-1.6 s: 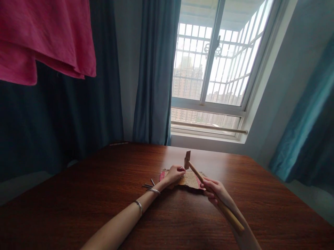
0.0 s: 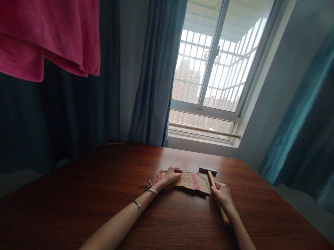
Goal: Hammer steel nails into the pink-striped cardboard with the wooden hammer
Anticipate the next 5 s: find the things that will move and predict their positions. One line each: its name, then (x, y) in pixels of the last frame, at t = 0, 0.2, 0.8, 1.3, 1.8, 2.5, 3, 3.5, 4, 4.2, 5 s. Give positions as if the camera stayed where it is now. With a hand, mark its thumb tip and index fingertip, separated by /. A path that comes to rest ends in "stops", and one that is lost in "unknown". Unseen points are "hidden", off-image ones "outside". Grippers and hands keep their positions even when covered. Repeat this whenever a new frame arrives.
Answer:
wooden-handled hammer: (214, 187) (215, 188) (217, 190) (222, 193) stops
steel nail: (144, 187) (144, 187) (144, 187) (144, 187) (144, 187) (145, 189) (143, 187) (141, 176) (179, 185) (186, 186) (186, 172)
left hand: (181, 174)/(183, 174) (181, 174)/(183, 174) (183, 173)/(182, 164) (171, 162)/(173, 160) (144, 184)/(142, 185) (148, 190)/(147, 192) (141, 190)/(141, 192) (137, 185)/(141, 182) (182, 186)/(176, 183) (188, 190)/(183, 186) (177, 160)/(178, 161)
right hand: (214, 186)/(211, 183) (215, 188)/(213, 184) (218, 190)/(216, 187) (216, 184)/(213, 177) (210, 185)/(206, 183) (207, 186)/(203, 186) (207, 187)/(203, 187) unknown

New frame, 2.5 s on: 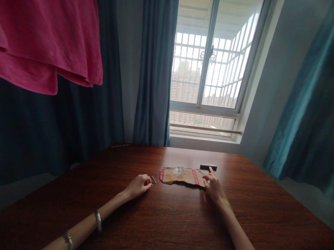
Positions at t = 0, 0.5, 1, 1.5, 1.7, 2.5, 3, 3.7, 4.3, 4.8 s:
steel nail: (149, 184) (147, 183) (144, 173) (180, 179) (186, 180) (186, 168) stops
left hand: (150, 184)/(150, 186) (145, 185)/(145, 187) (141, 180)/(145, 177) (181, 179)/(176, 176) (187, 183)/(182, 180) (177, 157)/(177, 157) (181, 159)/(182, 160) (185, 167)/(185, 165) (185, 168)/(185, 167) (184, 168)/(185, 168)

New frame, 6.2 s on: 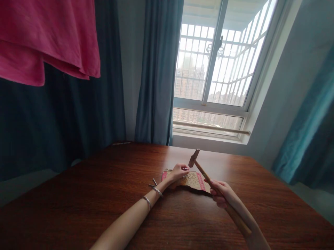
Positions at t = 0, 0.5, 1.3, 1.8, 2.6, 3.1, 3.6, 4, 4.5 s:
wooden-handled hammer: (213, 187) (213, 187) (213, 188) (213, 188) (214, 187) (213, 187) (215, 187) (224, 186) (223, 190)
right hand: (211, 181)/(206, 183) (210, 181)/(209, 187) (210, 181)/(208, 186) (209, 181)/(209, 188) (210, 181)/(209, 187) (209, 182)/(209, 189) (211, 180)/(212, 188) (219, 183)/(219, 183) (220, 186)/(220, 182)

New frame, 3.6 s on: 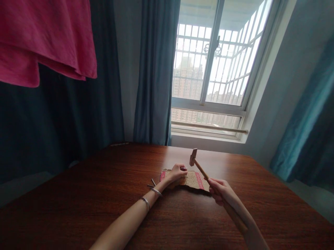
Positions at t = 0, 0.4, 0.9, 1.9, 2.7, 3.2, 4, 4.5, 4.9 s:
wooden-handled hammer: (212, 185) (221, 185) (220, 188) (223, 190) (227, 194) stops
steel nail: (150, 185) (150, 185) (150, 185) (150, 185) (151, 185) (152, 185) (148, 183) (179, 179) (192, 185)
left hand: (187, 172)/(187, 172) (187, 172)/(187, 172) (187, 172)/(187, 172) (187, 172)/(188, 171) (186, 160)/(185, 160) (155, 181)/(151, 184) (145, 190)/(145, 191) (180, 179)/(179, 182) (194, 185)/(193, 188)
right hand: (209, 179)/(210, 187) (217, 182)/(217, 182) (218, 185)/(218, 181) (223, 189)/(223, 185) (222, 185)/(224, 183) (220, 182)/(218, 180) (218, 184)/(216, 182) (199, 184)/(195, 182) (196, 188)/(192, 185)

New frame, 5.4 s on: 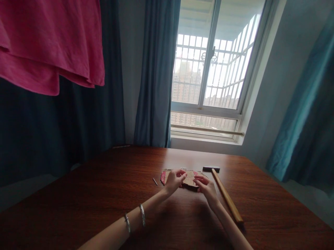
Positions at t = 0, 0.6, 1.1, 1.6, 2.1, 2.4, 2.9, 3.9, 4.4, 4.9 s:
wooden-handled hammer: (223, 191) (223, 191) (223, 191) (223, 191) (223, 191) (223, 191) (223, 191) (220, 187) (216, 182) (206, 180)
steel nail: (194, 180) (190, 171) (188, 173) stops
left hand: (186, 174)/(186, 176) (175, 170)/(175, 169) (175, 171)/(176, 170) (180, 171)/(180, 163) (186, 168)/(187, 163) (187, 170)/(188, 168) stops
right hand: (196, 180)/(194, 178) (191, 168)/(190, 168) (190, 170)/(188, 170) (189, 170)/(187, 170) (189, 169)/(187, 169) (189, 170)/(186, 170) (189, 171)/(186, 172) (218, 184)/(219, 181) (216, 178)/(216, 183) (205, 176)/(204, 183)

